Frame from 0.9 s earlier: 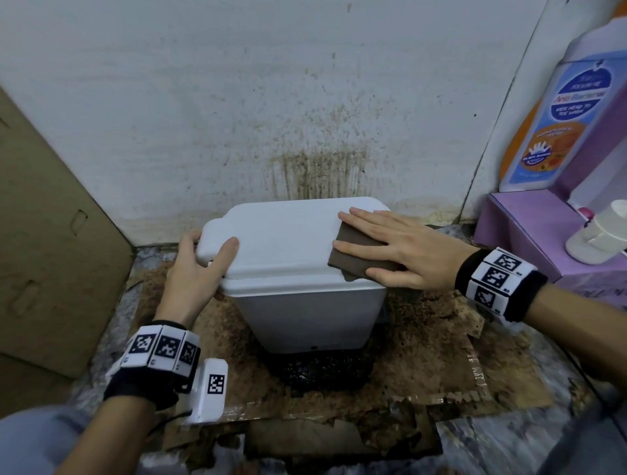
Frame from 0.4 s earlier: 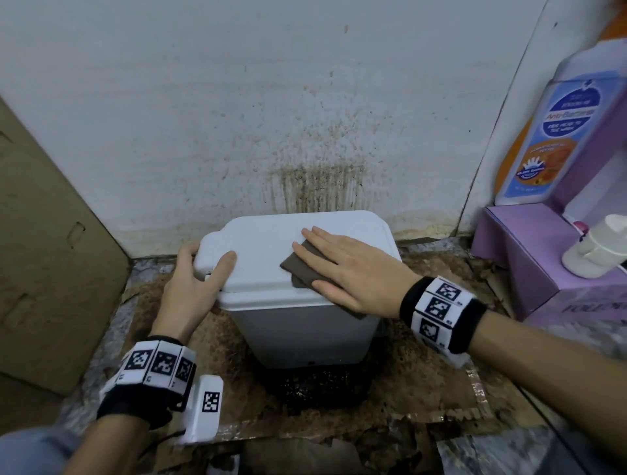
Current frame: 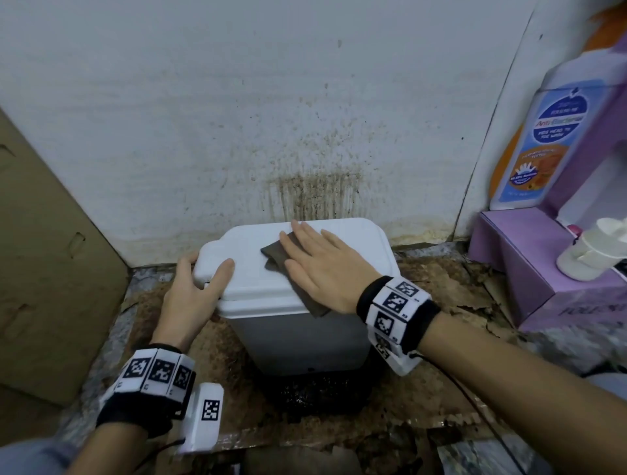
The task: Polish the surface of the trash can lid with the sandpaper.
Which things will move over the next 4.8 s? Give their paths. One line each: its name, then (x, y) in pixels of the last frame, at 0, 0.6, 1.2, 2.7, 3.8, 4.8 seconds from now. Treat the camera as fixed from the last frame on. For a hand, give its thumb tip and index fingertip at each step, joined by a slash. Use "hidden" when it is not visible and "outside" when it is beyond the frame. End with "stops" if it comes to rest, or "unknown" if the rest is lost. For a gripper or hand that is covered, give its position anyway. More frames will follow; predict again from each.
folded gray-brown sandpaper: (296, 272) (374, 252) (381, 254) (381, 264) (351, 317) (309, 298)
white lidded pedal trash can: (304, 297) (304, 297) (304, 297) (308, 306) (297, 307) (296, 307)
left hand: (228, 259)/(205, 253) (227, 258)/(203, 248) (239, 262)/(207, 249) (291, 284)/(210, 268) (263, 251)/(252, 221) (270, 282)/(247, 252)
right hand: (293, 260)/(287, 231) (363, 225)/(379, 213) (358, 228)/(373, 216) (342, 250)/(348, 235) (351, 270)/(341, 264) (299, 301)/(293, 257)

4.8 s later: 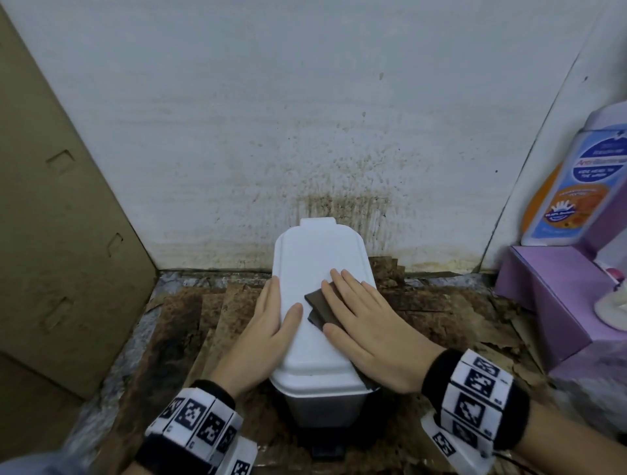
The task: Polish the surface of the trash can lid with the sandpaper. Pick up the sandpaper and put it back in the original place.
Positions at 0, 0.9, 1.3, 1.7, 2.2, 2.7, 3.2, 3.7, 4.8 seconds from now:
folded gray-brown sandpaper: (338, 323) (362, 295) (348, 310) (320, 331) (338, 324) (343, 317) (350, 310) (576, 253) outside
left hand: (300, 303)/(278, 270) (301, 297)/(288, 260) (293, 289)/(279, 264) (273, 273)/(301, 273) (305, 285)/(317, 271) (301, 293)/(300, 291) (310, 279)/(306, 284) (517, 183)/(515, 202) outside
right hand: (328, 326)/(324, 280) (354, 278)/(367, 249) (340, 302)/(348, 265) (300, 330)/(293, 286) (364, 319)/(373, 309) (371, 303)/(382, 305) (388, 286)/(388, 305) outside outside

